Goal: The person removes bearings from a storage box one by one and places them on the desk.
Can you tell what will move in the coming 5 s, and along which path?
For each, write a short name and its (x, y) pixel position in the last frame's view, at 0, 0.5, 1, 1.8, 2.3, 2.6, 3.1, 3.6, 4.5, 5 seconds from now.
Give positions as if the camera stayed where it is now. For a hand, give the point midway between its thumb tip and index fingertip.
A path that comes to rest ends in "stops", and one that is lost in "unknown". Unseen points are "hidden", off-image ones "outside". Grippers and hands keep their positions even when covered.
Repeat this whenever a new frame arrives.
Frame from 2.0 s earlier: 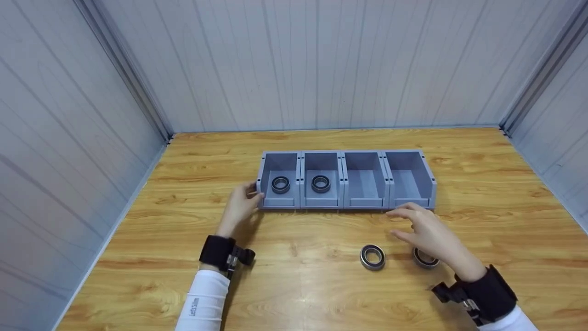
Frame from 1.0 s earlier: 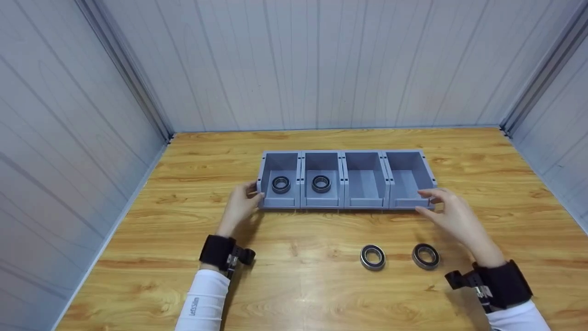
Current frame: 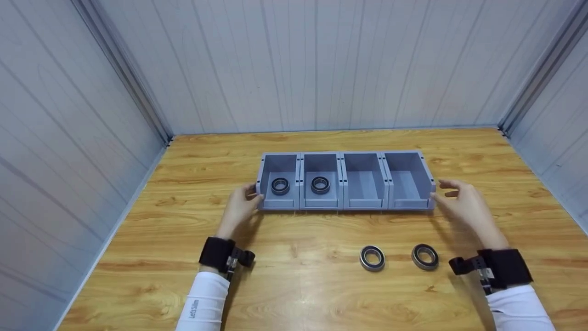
right hand: (432, 185) (427, 187) (423, 187) (420, 185) stops

